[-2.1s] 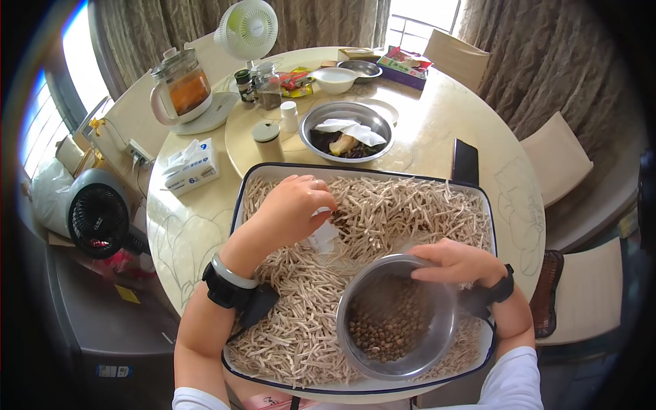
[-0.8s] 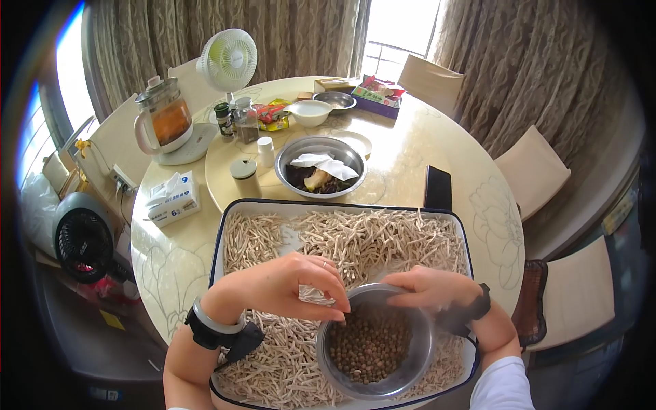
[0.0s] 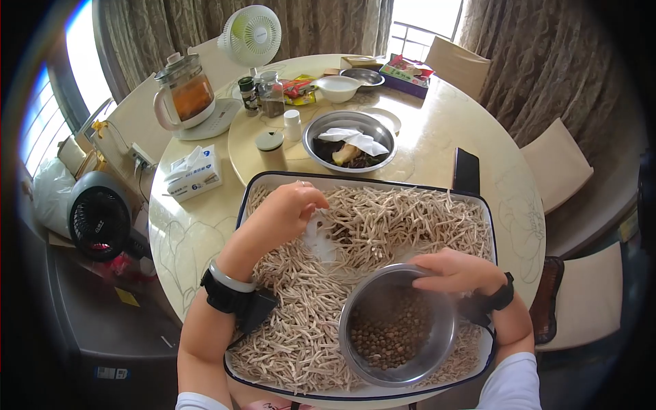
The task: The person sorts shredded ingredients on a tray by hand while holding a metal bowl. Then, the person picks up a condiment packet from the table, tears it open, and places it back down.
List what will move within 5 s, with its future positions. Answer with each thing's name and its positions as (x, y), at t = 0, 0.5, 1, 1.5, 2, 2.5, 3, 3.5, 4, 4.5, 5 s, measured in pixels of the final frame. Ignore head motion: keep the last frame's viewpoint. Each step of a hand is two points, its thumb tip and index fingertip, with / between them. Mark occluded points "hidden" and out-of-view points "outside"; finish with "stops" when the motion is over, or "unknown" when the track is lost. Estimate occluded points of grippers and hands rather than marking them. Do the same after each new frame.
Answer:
left hand: (314, 208)/(324, 203) (311, 226)/(315, 219) (306, 220)/(306, 214) (319, 210)/(320, 204) (342, 234)/(349, 228) (320, 232)/(319, 227) (342, 240)/(344, 236) (316, 243)/(318, 239) (318, 241)/(325, 235) (334, 233)/(336, 230) (321, 233)/(320, 227)

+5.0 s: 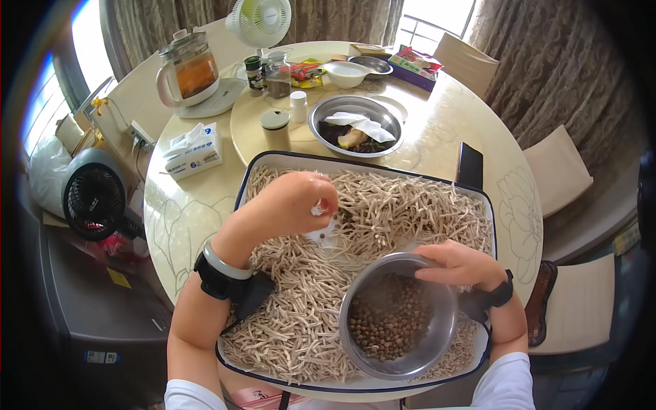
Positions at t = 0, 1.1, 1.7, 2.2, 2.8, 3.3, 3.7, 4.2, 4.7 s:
left hand: (324, 217)/(323, 210) (340, 248)/(349, 241) (321, 208)/(327, 203) (319, 209)/(324, 203) (332, 219)/(338, 215) (379, 278)/(393, 266) (331, 219)/(337, 215) (324, 225)/(328, 220) (321, 222)/(324, 219)

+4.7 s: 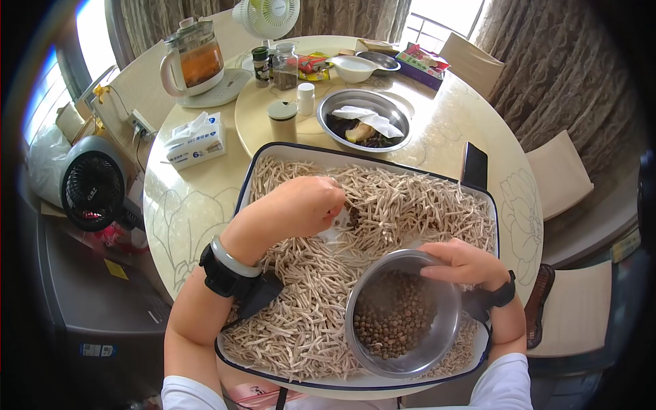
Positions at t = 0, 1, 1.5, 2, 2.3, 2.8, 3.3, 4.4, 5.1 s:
left hand: (327, 216)/(330, 213) (322, 219)/(326, 214) (307, 221)/(309, 213) (376, 243)/(386, 236) (348, 248)/(362, 246) (326, 193)/(331, 192) (314, 202)/(316, 200) (303, 187)/(308, 179) (310, 194)/(308, 190)

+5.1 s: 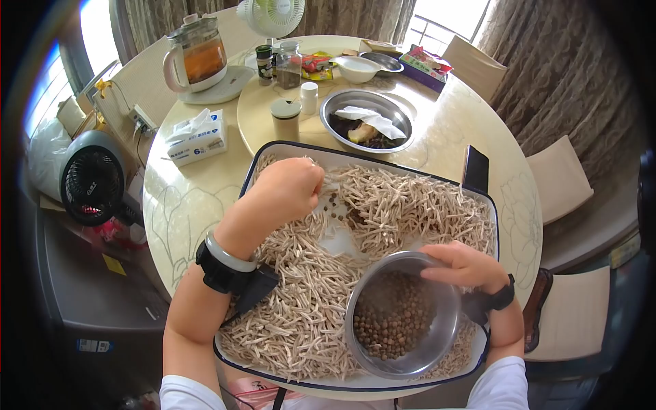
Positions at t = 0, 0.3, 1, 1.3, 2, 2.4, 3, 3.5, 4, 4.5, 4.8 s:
left hand: (312, 194)/(309, 190) (308, 197)/(308, 193) (296, 198)/(301, 194) (281, 194)/(295, 185) (296, 220)/(299, 218) (288, 187)/(294, 187) (306, 186)/(314, 185) (329, 177)/(339, 174) (301, 169)/(313, 170) (306, 172)/(320, 176) (325, 187)/(332, 185)

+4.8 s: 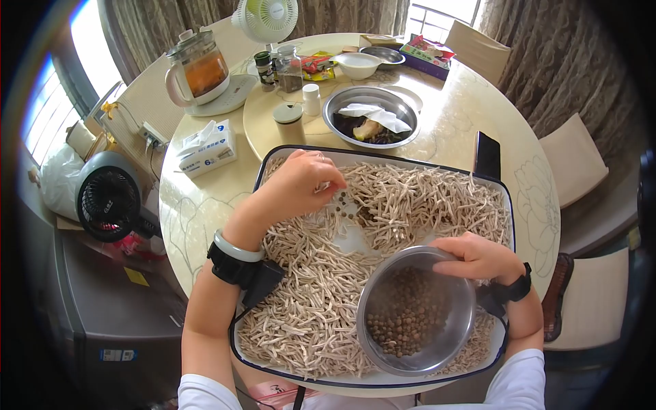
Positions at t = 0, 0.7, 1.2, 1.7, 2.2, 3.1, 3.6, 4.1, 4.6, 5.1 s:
left hand: (332, 187)/(339, 185) (335, 197)/(335, 191) (391, 278)/(404, 270) (341, 195)/(344, 191) (334, 202)/(337, 199) (374, 252)/(385, 247) (331, 214)/(336, 206) (328, 216)/(330, 210) (335, 195)/(335, 193) (354, 188)/(363, 180)

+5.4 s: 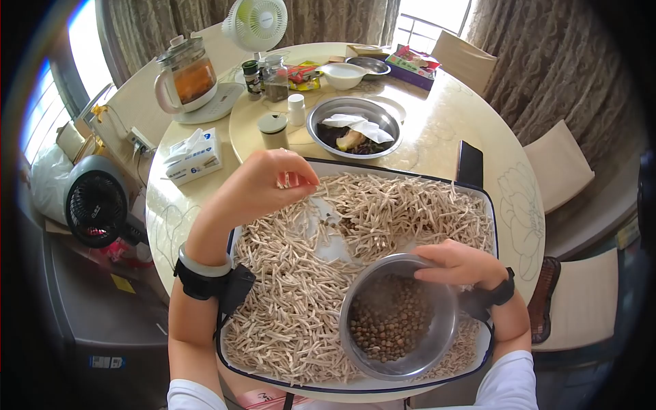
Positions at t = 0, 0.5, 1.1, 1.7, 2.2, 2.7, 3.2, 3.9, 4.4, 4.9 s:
left hand: (313, 189)/(315, 183) (317, 218)/(320, 214) (310, 212)/(309, 205) (322, 217)/(328, 212) (329, 218)/(329, 211) (379, 277)/(397, 267) (320, 220)/(325, 217) (329, 233)/(332, 224) (332, 238)/(342, 230) (330, 237)/(339, 230)

